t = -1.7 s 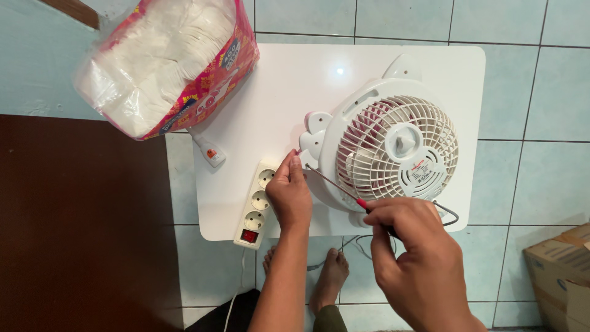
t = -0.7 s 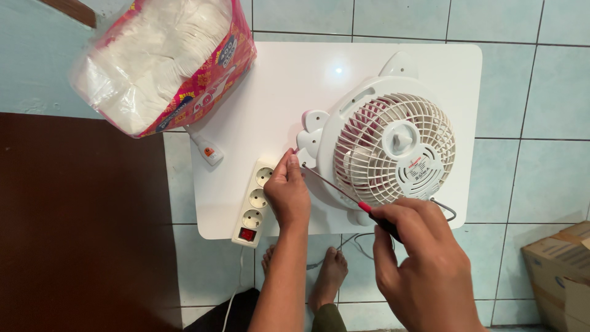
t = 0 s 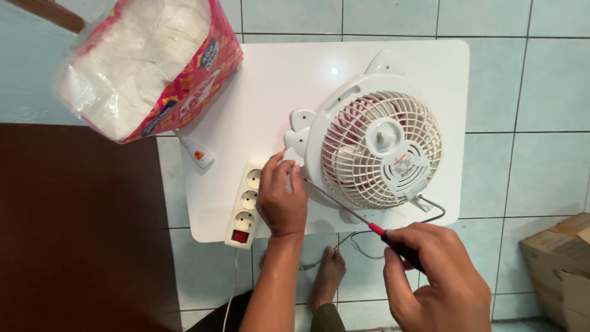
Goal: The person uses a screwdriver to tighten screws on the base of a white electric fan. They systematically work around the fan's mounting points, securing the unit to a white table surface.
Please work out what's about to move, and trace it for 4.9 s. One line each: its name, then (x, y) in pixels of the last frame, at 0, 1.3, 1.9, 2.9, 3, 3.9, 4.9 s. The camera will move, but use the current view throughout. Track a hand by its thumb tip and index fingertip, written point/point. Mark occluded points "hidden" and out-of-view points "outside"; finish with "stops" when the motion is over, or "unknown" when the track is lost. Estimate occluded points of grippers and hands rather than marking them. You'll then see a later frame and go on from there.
screwdriver with red and black handle: (369, 224) (532, 260) (470, 220) (335, 179) (329, 180) (297, 158) (296, 153)
small metal screw: (303, 178) hidden (462, 125) hidden hidden hidden hidden
left hand: (294, 168)/(291, 164) (439, 118)/(436, 117) (274, 136)/(264, 129) (284, 147)/(285, 137) stops
right hand: (388, 249)/(392, 233) (563, 297)/(542, 287) (515, 249)/(511, 238) (345, 199)/(359, 186) (338, 200)/(351, 187) (309, 178)/(311, 161) (317, 173)/(306, 153)

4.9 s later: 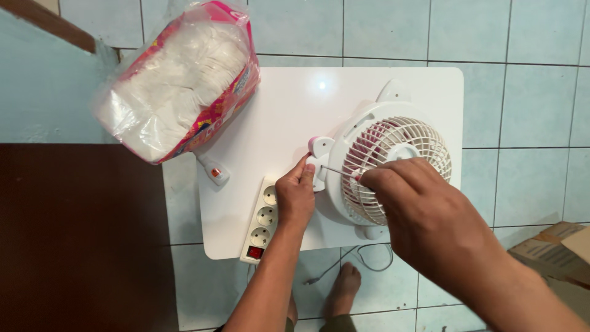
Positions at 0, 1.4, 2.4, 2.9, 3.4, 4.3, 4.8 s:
screwdriver with red and black handle: (356, 177) (371, 188) (365, 186) (363, 185) (359, 184) (358, 180) (373, 184)
left hand: (311, 164)/(310, 152) (329, 175)/(306, 146) (339, 175)/(323, 158) (339, 171)/(337, 162) (338, 170)/(337, 163) (336, 170)/(329, 164) (321, 177)/(320, 171)
right hand: (377, 196)/(367, 178) (393, 205)/(376, 180) (385, 208)/(386, 178) (384, 211)/(381, 179) (385, 207)/(391, 175) (390, 193)/(382, 170) (410, 198)/(404, 179)

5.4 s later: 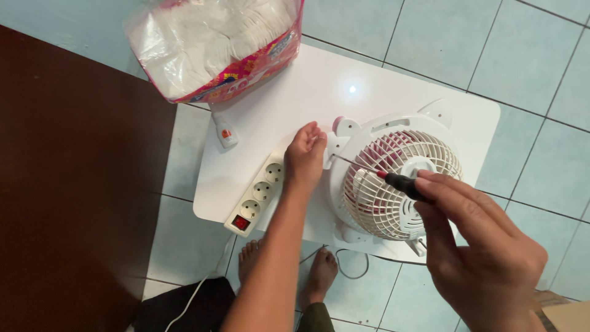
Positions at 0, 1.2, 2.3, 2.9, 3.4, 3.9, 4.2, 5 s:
screwdriver with red and black handle: (381, 173) (382, 166) (373, 163) (381, 171) (393, 162) (393, 170) (388, 169) (392, 163)
left hand: (321, 135)/(314, 123) (328, 140)/(330, 132) (349, 150)/(345, 142) (348, 149)/(344, 146) (348, 152)/(338, 142) (346, 154)/(332, 137) (345, 152)/(337, 141) (346, 147)/(332, 135)
right hand: (417, 199)/(422, 177) (417, 189)/(434, 166) (396, 191)/(405, 159) (392, 179)/(417, 143) (405, 170)/(413, 160) (408, 185)/(410, 173) (396, 187)/(401, 170) (413, 176)/(416, 146)

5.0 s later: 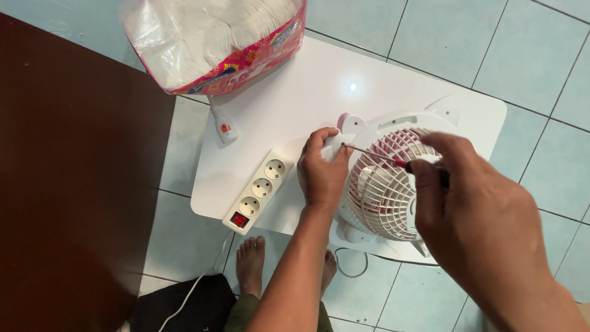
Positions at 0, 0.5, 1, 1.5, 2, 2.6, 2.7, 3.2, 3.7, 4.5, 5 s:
screwdriver with red and black handle: (397, 162) (399, 164) (402, 168) (415, 183) (472, 237) outside outside (479, 329) (421, 221) (396, 155) (396, 137)
small metal screw: (344, 145) (345, 144) (345, 145) (348, 150) (386, 172) (454, 169) (465, 169) (518, 166) hidden hidden hidden
left hand: (349, 146)/(335, 133) (351, 149)/(338, 134) (349, 150)/(338, 138) (351, 156)/(343, 138) (379, 170)/(384, 164) (474, 165)/(478, 165) (465, 168)/(468, 168) (504, 112)/(503, 107) (327, 126)/(324, 119) (342, 124)/(349, 113) (342, 126)/(350, 114)
right hand: (419, 176)/(423, 145) (418, 178)/(418, 156) (420, 188)/(417, 173) (436, 210)/(437, 201) (507, 278)/(519, 269) outside outside outside (434, 252)/(431, 241) (399, 174)/(412, 166) (413, 164)/(407, 148)

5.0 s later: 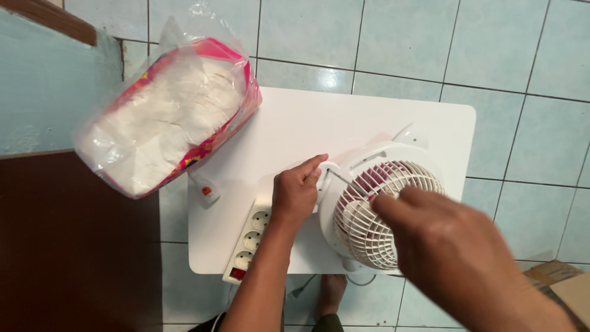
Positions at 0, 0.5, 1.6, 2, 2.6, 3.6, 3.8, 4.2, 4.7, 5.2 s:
screwdriver with red and black handle: (369, 196) (366, 201) (365, 201) (375, 193) (371, 199) (342, 210) (358, 206) (367, 198) (373, 196) (380, 197)
left hand: (318, 170)/(324, 154) (319, 166)/(326, 151) (331, 173)/(331, 161) (334, 172)/(326, 161) (334, 174)/(331, 168) (337, 171)/(335, 170) (335, 168)/(335, 167) (337, 171)/(335, 169) (338, 171)/(334, 169) (336, 173)/(328, 160)
right hand: (391, 226)/(382, 208) (377, 222)/(389, 219) (381, 229)/(383, 219) (390, 217)/(393, 199) (396, 232)/(382, 212) (363, 244)/(381, 179) (355, 245)/(370, 214) (385, 227)/(383, 188) (385, 234)/(398, 193) (395, 219)/(387, 188)

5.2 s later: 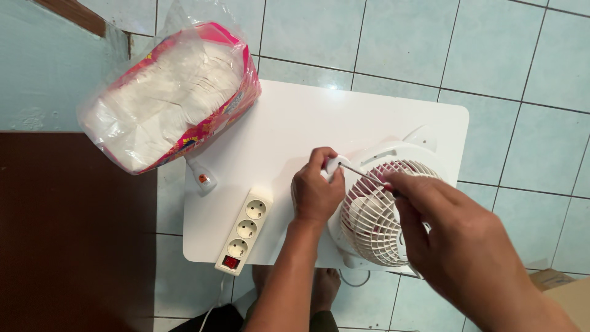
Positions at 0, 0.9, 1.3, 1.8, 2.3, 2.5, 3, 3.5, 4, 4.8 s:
screwdriver with red and black handle: (385, 185) (390, 191) (390, 191) (392, 197) (393, 204) (391, 205) (393, 202) (384, 206) (394, 208) (434, 247)
left hand: (341, 168)/(333, 154) (338, 170)/(325, 154) (338, 171)/(324, 154) (337, 172)/(320, 156) (336, 174)/(321, 157) (336, 173)/(319, 157) (336, 174)/(319, 157) (334, 175)/(316, 158) (335, 175)/(315, 158) (352, 189)/(357, 182)
right hand: (399, 207)/(392, 176) (400, 212)/(419, 182) (398, 213)/(409, 174) (410, 213)/(427, 191) (403, 222)/(408, 201) (399, 218)/(417, 204) (408, 221)/(413, 204) (392, 226)/(401, 203) (409, 233)/(407, 215) (453, 275)/(457, 255)

